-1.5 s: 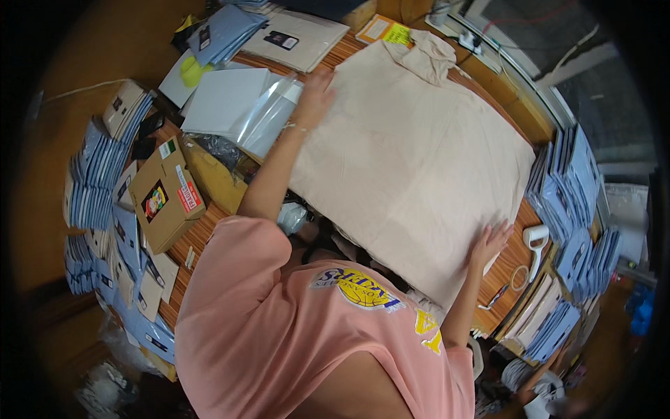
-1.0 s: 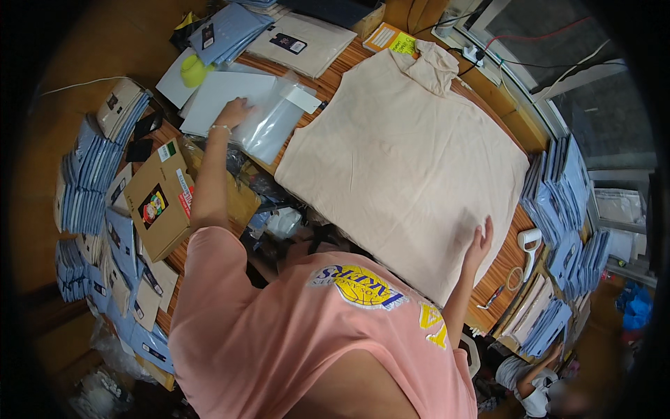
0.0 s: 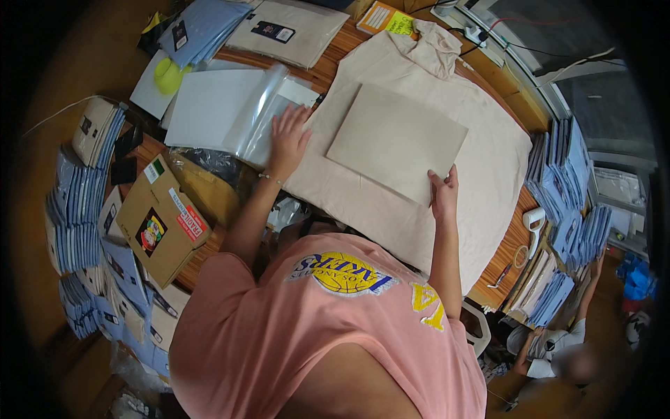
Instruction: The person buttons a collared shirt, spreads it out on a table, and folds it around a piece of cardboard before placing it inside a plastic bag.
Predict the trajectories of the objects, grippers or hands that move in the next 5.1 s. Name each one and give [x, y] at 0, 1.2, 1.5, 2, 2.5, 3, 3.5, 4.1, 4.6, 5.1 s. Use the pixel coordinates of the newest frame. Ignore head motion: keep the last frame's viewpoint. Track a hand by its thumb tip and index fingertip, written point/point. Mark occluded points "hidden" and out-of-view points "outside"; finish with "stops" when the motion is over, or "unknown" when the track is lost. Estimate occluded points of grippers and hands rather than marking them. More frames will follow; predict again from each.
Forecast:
cream collared shirt: [419, 162] [419, 162] [419, 162] [419, 162] [419, 162] [436, 178] [461, 197] [465, 160] [469, 151] [476, 165]
cardboard sheet: [398, 144] [378, 131] [379, 131] [377, 134] [391, 139] stops
left hand: [308, 128]/[307, 110] [348, 159]/[348, 135] [346, 159]/[346, 135] [344, 160]/[343, 137] [329, 231]/[333, 232] [312, 194]/[325, 195] [341, 142]/[338, 127] [419, 143]/[417, 134] [419, 129]/[420, 122] [419, 141]/[420, 133]
right hand: [431, 170]/[439, 156] [405, 156]/[411, 138] [404, 156]/[411, 137] [403, 157]/[410, 138] [428, 283]/[422, 282] [445, 292]/[447, 289] [506, 271]/[508, 267] [518, 231]/[518, 225] [516, 213]/[514, 213] [480, 223]/[496, 216]

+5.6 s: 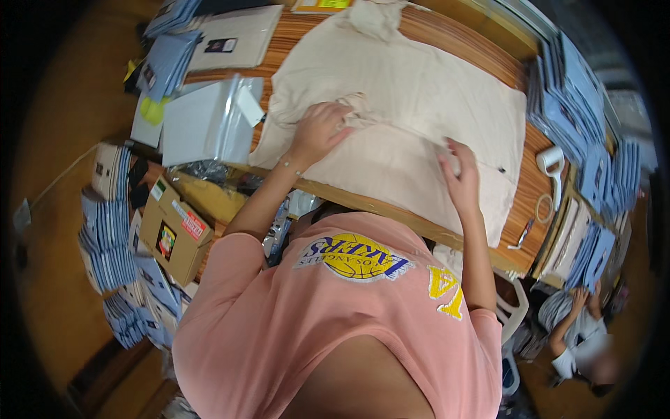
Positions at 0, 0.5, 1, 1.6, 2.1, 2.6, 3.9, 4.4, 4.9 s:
cream collared shirt: [393, 126] [363, 121] [348, 114] [379, 109] [376, 121] [398, 120] [443, 142] [450, 145] [453, 144]
left hand: [346, 125]/[343, 110] [294, 120]/[285, 108] [305, 101]/[303, 96] [310, 101]/[307, 96] [307, 102]/[304, 97] [300, 124]/[329, 133] [463, 151]/[463, 148] [466, 145]/[463, 148] [421, 168]/[412, 167]
right hand: [438, 158]/[449, 135] [363, 44]/[376, 29] [364, 175]/[363, 151] [408, 21]/[422, 17] outside [495, 179]/[499, 158] [473, 168]/[476, 161] stops

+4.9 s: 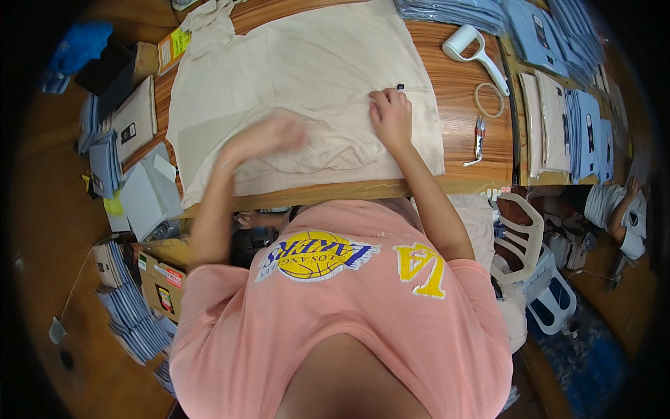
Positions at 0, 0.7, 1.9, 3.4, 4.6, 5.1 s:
cream collared shirt: [304, 100] [293, 103] [297, 105] [301, 107] [294, 146] [296, 142]
left hand: [300, 140]/[294, 143] [355, 94]/[355, 93] [356, 88]/[355, 88] [207, 61]/[191, 67] [211, 190]/[205, 189] [206, 180]/[202, 177]
right hand: [374, 105]/[373, 94] [373, 103]/[371, 93] [371, 103]/[369, 93] [383, 15]/[385, 14] [443, 133]/[444, 128] [444, 136]/[445, 135]

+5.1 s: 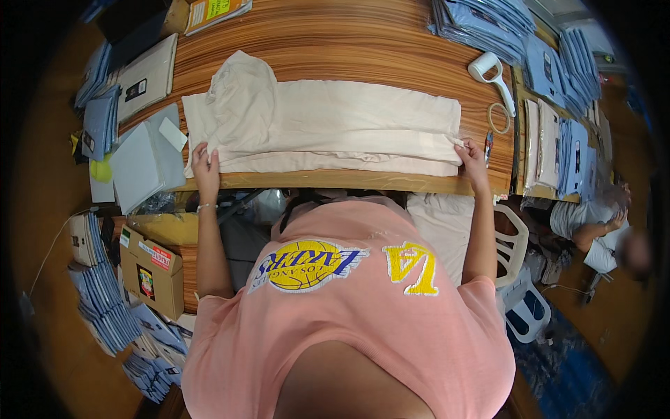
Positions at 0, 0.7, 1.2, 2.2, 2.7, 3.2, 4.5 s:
cream collared shirt: [325, 126] [329, 126] [331, 121] [278, 120] [260, 133] [297, 130] [320, 124]
left hand: [216, 151]/[210, 147] [311, 150]/[312, 125] [307, 142]/[301, 138] [342, 199]/[357, 167] [206, 76]/[218, 70] [236, 119]/[237, 120] [383, 144]/[388, 117]
right hand: [457, 144]/[458, 143] [456, 104]/[462, 96] [452, 152]/[456, 144] [256, 71]/[233, 69] [233, 142]/[221, 129] [389, 137]/[393, 121] [434, 142]/[446, 131]

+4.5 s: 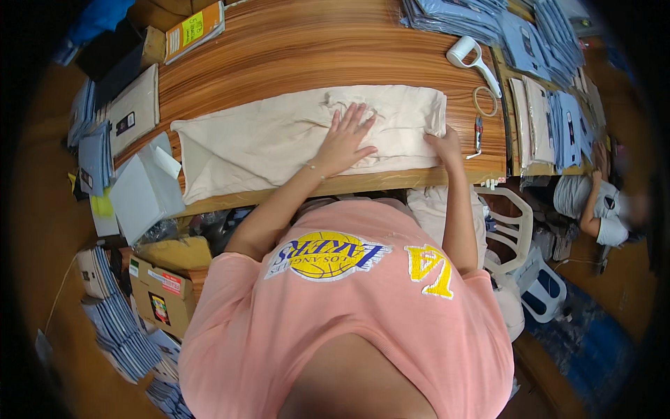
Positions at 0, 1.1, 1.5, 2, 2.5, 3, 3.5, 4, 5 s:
cream collared shirt: [309, 134] [296, 139] [275, 145] [336, 144] [330, 134] [323, 134] [318, 135] stops
left hand: [373, 146]/[374, 118] [365, 147]/[339, 116] [378, 161]/[354, 133] [307, 153]/[322, 144] [272, 139]/[265, 130] [255, 151]/[256, 145] [259, 142]/[263, 140] [294, 154]/[271, 155] [338, 193]/[336, 192]
right hand: [425, 137]/[435, 124] [380, 142]/[367, 123] [377, 111]/[353, 112] [364, 101]/[341, 98] [324, 84]/[326, 83] [303, 79]/[302, 83] [298, 83]/[291, 82] [301, 85]/[291, 82] [295, 84]/[290, 72]

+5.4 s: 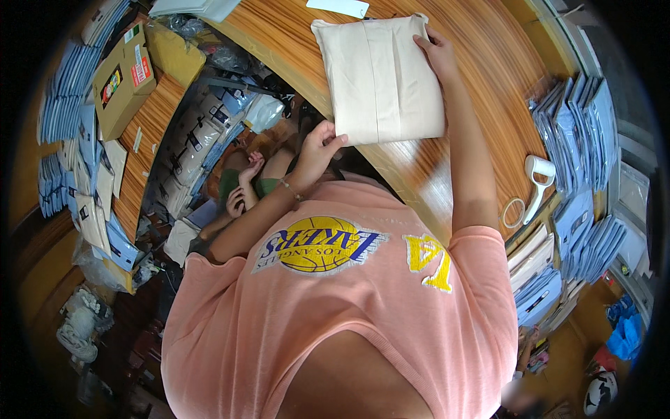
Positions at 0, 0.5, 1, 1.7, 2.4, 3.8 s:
left hand: [346, 136]/[342, 134] [359, 150]/[363, 136] [362, 145]/[364, 135] [366, 142]/[364, 131] [331, 82]/[325, 78] [317, 78]/[312, 76]
right hand: [413, 36]/[418, 27] [412, 35]/[420, 26] [412, 35]/[420, 27] [412, 36]/[419, 27] [414, 35]/[423, 25] [381, 160]/[387, 159]

